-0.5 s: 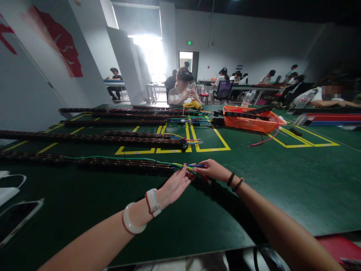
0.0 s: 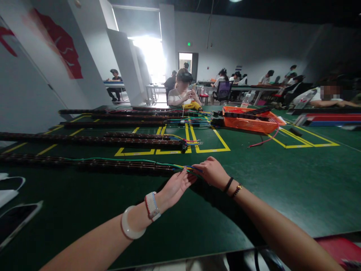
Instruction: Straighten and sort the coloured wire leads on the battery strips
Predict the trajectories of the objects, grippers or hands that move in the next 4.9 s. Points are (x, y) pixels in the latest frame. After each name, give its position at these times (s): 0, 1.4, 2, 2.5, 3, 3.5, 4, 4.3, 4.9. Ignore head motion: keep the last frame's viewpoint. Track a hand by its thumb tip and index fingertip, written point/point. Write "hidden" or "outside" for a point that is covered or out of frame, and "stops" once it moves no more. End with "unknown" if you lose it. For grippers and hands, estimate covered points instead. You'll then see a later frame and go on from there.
right hand: (194, 171)/(193, 169) (200, 182)/(200, 167) (205, 188)/(211, 194) (205, 167)/(211, 174) (202, 160)/(209, 164) (204, 166)/(211, 169) (202, 177)/(210, 177) (202, 167)/(210, 170) (201, 167)/(208, 171)

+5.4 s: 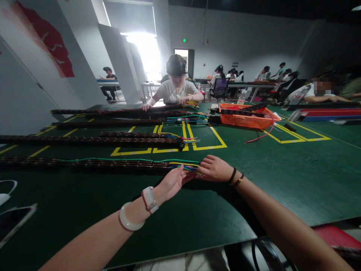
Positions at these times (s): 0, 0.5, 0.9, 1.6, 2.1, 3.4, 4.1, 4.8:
long dark battery strip with green wire and coloured leads: (95, 165) (95, 165) (96, 165) (96, 164) (97, 165) (95, 159) (74, 162) (82, 158)
left hand: (185, 165)/(192, 166) (187, 167)/(193, 172) (187, 167)/(192, 174) (189, 167)/(196, 175) (199, 181)/(204, 194) (190, 172)/(193, 169) (124, 149)/(102, 152) (126, 149)/(108, 147)
right hand: (197, 178)/(201, 172) (197, 167)/(204, 171) (196, 172)/(204, 175) (197, 173)/(205, 175) (198, 181)/(204, 183) (194, 157)/(195, 149) (195, 158)/(194, 157) (196, 160)/(193, 160)

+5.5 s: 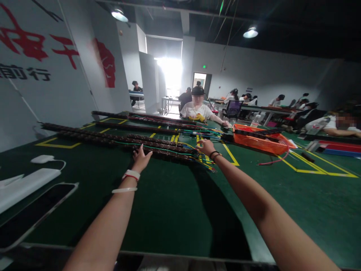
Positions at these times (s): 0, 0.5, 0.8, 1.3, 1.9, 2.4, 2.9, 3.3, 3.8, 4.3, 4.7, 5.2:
short dark battery strip with coloured leads: (156, 141) (157, 134) (157, 130) (156, 135) (153, 155) (141, 171) (140, 173) (140, 172) (139, 170) stops
left hand: (151, 152)/(142, 146) (150, 153)/(145, 147) (148, 149)/(144, 147) (148, 141)/(167, 140) (158, 159)/(167, 158) (169, 200)/(180, 201) (213, 203)/(221, 215) (221, 205)/(223, 227) (202, 183)/(208, 196) (197, 178)/(203, 181) (195, 178)/(200, 179) (195, 178)/(202, 178)

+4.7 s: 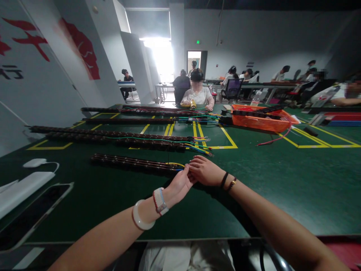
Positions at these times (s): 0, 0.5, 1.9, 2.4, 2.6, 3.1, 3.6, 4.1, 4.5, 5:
left hand: (190, 165)/(195, 166) (190, 166)/(197, 164) (190, 164)/(195, 165) (192, 166)/(197, 164) (191, 166)/(197, 164) (192, 166)/(196, 165) (193, 167)/(197, 169) (191, 166)/(198, 171) (192, 167)/(197, 169) (203, 174)/(210, 187)
right hand: (191, 174)/(187, 171) (195, 175)/(198, 171) (198, 169)/(197, 167) (197, 158)/(196, 158) (198, 160)/(194, 158) (196, 172)/(195, 169) (197, 164)/(202, 166) (198, 167)/(205, 169) (194, 179)/(198, 175) (198, 173)/(201, 175)

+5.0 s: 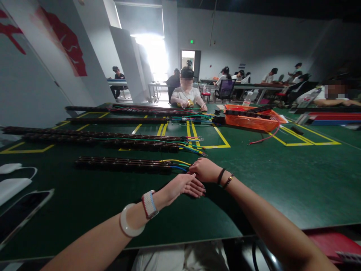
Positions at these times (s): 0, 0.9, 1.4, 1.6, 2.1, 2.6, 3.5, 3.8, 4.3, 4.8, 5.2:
left hand: (196, 174)/(203, 187) (197, 178)/(203, 190) (186, 164)/(196, 172) (183, 165)/(188, 168) (183, 167)/(187, 169) (182, 165)/(188, 169) (183, 166)/(190, 169) (183, 166)/(189, 169) (183, 167)/(191, 171) stops
right hand: (191, 174)/(195, 176) (183, 173)/(185, 166) (184, 169)/(188, 172) (183, 169)/(184, 168) (184, 172)/(183, 169) (188, 174)/(191, 171) (191, 161)/(187, 160) (192, 165)/(191, 161) (189, 167)/(195, 167) (189, 166)/(196, 166) (190, 165)/(199, 164)

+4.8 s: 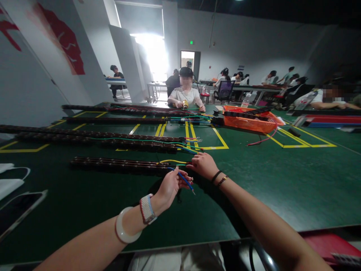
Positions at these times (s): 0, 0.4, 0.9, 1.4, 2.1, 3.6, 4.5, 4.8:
left hand: (179, 168)/(186, 174) (180, 168)/(188, 173) (180, 168)/(188, 170) (186, 168)/(195, 182) (195, 176)/(198, 188) (194, 175)/(198, 198) (182, 168)/(185, 170) (182, 167)/(186, 170)
right hand: (187, 167)/(194, 167) (188, 166)/(197, 165) (185, 180)/(187, 176) (188, 172)/(185, 172) (187, 169)/(185, 170) (182, 174)/(184, 175) (181, 177)/(180, 171) (186, 173)/(191, 169)

